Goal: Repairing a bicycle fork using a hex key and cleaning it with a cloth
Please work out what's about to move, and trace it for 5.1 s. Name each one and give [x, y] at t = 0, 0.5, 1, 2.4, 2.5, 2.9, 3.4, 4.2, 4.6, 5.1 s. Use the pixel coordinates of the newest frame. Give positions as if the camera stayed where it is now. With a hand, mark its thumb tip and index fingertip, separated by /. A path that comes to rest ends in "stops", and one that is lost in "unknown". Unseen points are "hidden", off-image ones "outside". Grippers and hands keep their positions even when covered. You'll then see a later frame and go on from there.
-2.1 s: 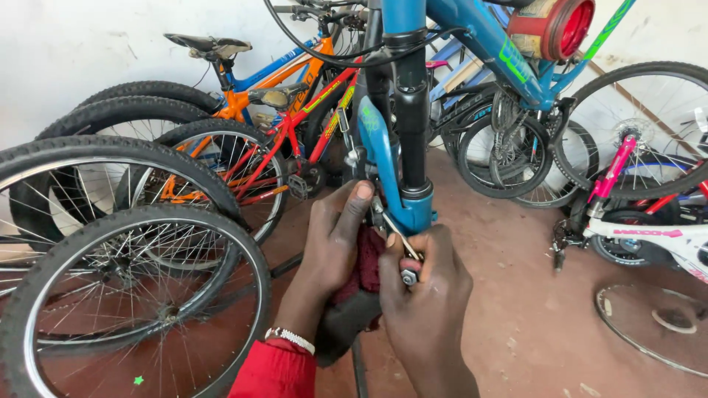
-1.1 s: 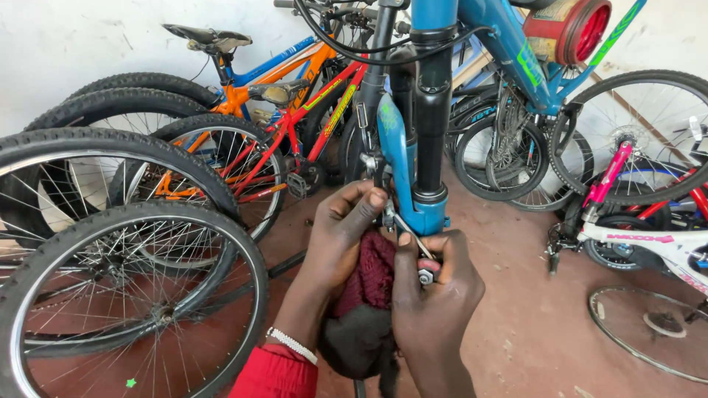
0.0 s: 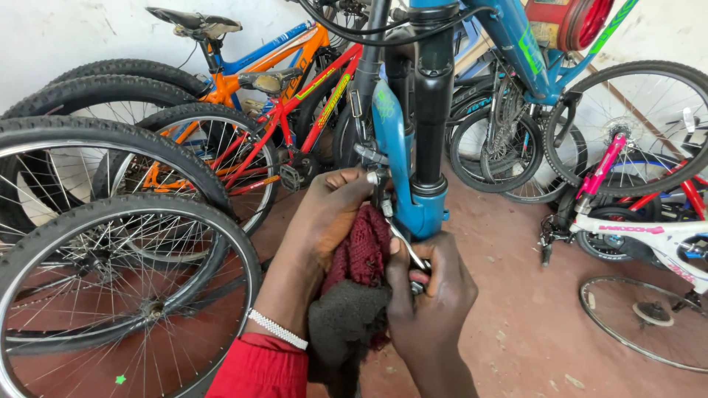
blue bicycle fork: [414, 190] [417, 175] [419, 166] [424, 167] [425, 166] [424, 164] [418, 166] [422, 169] stops
hex key tool with red handle: [417, 259] [416, 249] [436, 284] [455, 270] [452, 269] [439, 251] [447, 267] [433, 245] [442, 262] [464, 286]
maroon and black cloth: [354, 290] [346, 287] [350, 288] [375, 303] [376, 303] [374, 304] [378, 309] [386, 310] [388, 310] [408, 313]
left hand: [382, 181]/[382, 195] [393, 174]/[359, 202] [393, 179]/[370, 202] [415, 185]/[421, 200] [414, 185]/[423, 197] [410, 182]/[411, 206] [409, 183]/[420, 204] [410, 181]/[421, 196] [410, 182]/[419, 200] [407, 173]/[426, 192]
right hand: [401, 246]/[411, 264] [406, 238]/[414, 256] [415, 227]/[427, 259] [439, 246]/[439, 279] [436, 248]/[433, 269] [425, 243]/[436, 265] [426, 231]/[421, 263] [452, 233]/[428, 282] [442, 239]/[432, 282] [407, 279]/[416, 267]

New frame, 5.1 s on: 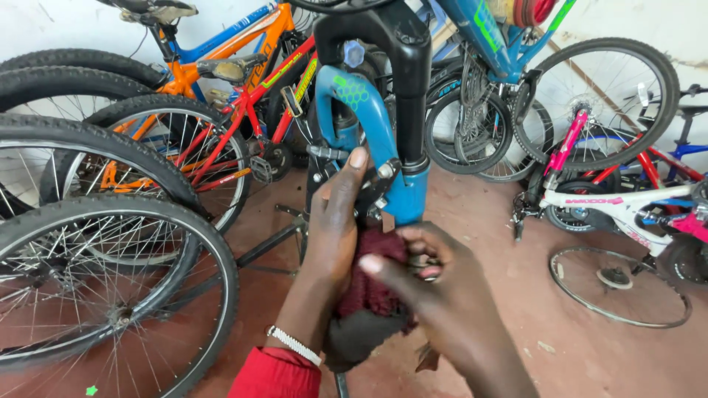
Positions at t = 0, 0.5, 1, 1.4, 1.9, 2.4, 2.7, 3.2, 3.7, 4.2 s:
blue bicycle fork: [382, 146] [380, 147] [380, 141] [386, 131] [395, 130] [395, 130] [395, 130] [399, 128] [382, 137] [355, 111]
hex key tool with red handle: [425, 265] [487, 265] [476, 267] [530, 253] [494, 295] [454, 343] [489, 259] [478, 254] [481, 278] hidden
maroon and black cloth: [370, 296] [395, 301] [384, 308] [444, 282] [451, 302] [376, 320] [406, 319] [412, 309] [422, 279] [338, 287]
left hand: [361, 154]/[382, 173] [358, 311]/[371, 285] [382, 273]/[364, 179] [415, 268]/[390, 193] [377, 242]/[373, 237] [403, 230]/[395, 231] [383, 218]/[378, 200] [416, 210]/[397, 148] [373, 169]/[377, 181] [339, 162]/[344, 188]
right hand: [368, 262]/[378, 250] [452, 239]/[443, 244] [431, 236]/[426, 251] [483, 242]/[491, 219] [489, 270]/[484, 260] [405, 250]/[394, 252] [461, 215]/[453, 224] [435, 218]/[429, 198] [513, 196]/[492, 177] [352, 167]/[341, 122]

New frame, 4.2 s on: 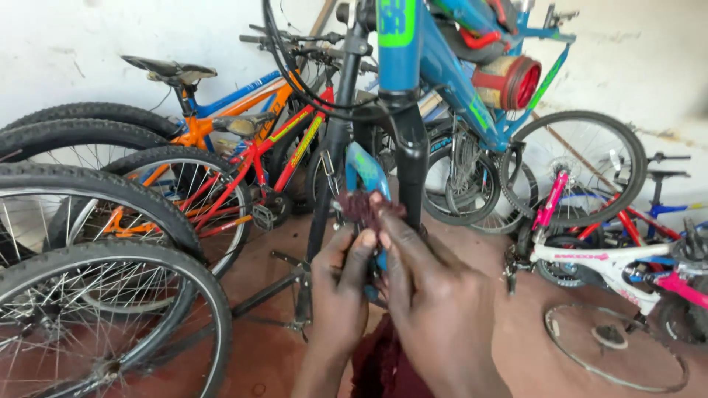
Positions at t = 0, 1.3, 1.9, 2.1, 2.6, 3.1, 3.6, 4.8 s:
blue bicycle fork: [378, 186] [377, 180] [387, 196] [388, 206] [380, 220] stops
maroon and black cloth: [382, 348] [352, 352] [370, 347] [387, 364] [377, 357] [376, 375] [386, 370] outside
left hand: [372, 233]/[375, 255] [354, 180]/[346, 223] [362, 191]/[362, 225] [386, 209]/[381, 236] [379, 241]/[371, 235] [393, 235]/[394, 243] [394, 237]/[403, 240] [372, 253]/[375, 251]
right hand: [392, 244]/[383, 208] [371, 222]/[384, 233] [395, 273]/[393, 272] [399, 290]/[398, 292] [403, 279]/[395, 305] [391, 299]/[382, 337] [399, 305]/[386, 324] [412, 307]/[415, 349]

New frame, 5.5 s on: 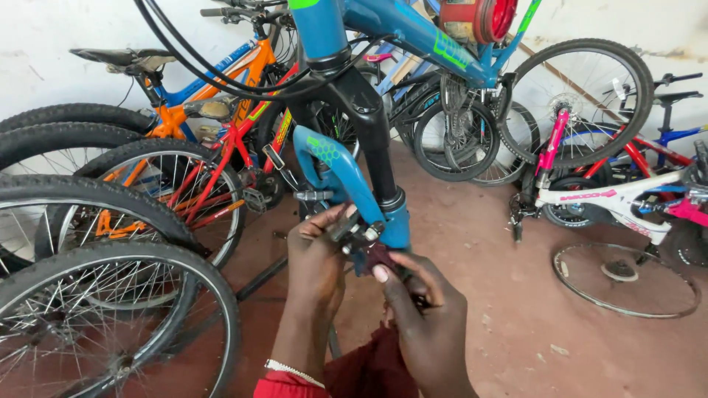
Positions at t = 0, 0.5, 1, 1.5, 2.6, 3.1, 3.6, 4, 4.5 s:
blue bicycle fork: [354, 186] [355, 186] [361, 185] [361, 165] [355, 142] stops
hex key tool with red handle: [420, 302] hidden hidden hidden [384, 323] hidden hidden hidden [441, 363]
maroon and black cloth: [371, 359] [419, 368] [399, 372] [375, 348] [357, 325] [360, 320] [387, 313] [356, 258] [368, 300]
left hand: [353, 211]/[360, 204] [352, 221]/[359, 214] [359, 248]/[373, 228] [341, 246]/[319, 217] [353, 244]/[379, 262] [348, 249]/[366, 260] [350, 246]/[379, 255] [323, 238]/[360, 241] [314, 259]/[363, 250]
right hand: [381, 273]/[384, 266] [474, 274]/[457, 284] [384, 269]/[419, 249] [397, 248]/[406, 229] [368, 248]/[367, 251] [365, 336]/[362, 311] [398, 313]/[416, 318] [318, 281]/[343, 250] [349, 322]/[371, 318]

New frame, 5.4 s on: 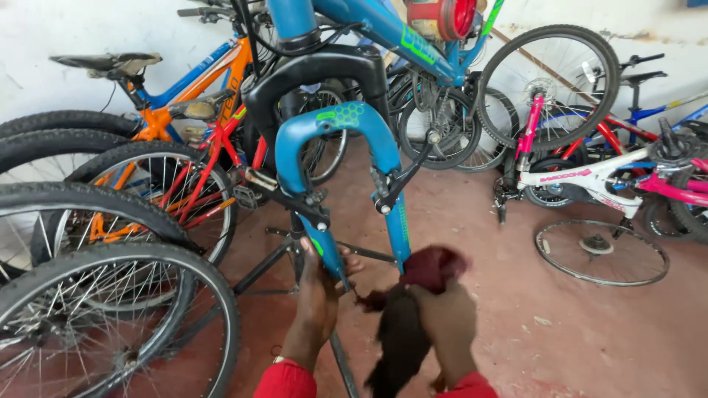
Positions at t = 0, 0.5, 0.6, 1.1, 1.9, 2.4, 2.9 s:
maroon and black cloth: [412, 304] [432, 368] [437, 366] [397, 232] [386, 265] [363, 313] [366, 278]
left hand: [301, 243]/[347, 254] [303, 244]/[349, 258] [303, 244]/[348, 259] [299, 245]/[348, 263] [302, 239]/[342, 258] [298, 237]/[349, 252] [376, 316]/[340, 282]
right hand: [407, 287]/[437, 290] [437, 335]/[467, 348] [446, 321]/[474, 338] [381, 239]/[424, 210] [380, 256]/[402, 244] [359, 324]/[360, 319] [362, 289]/[373, 273]

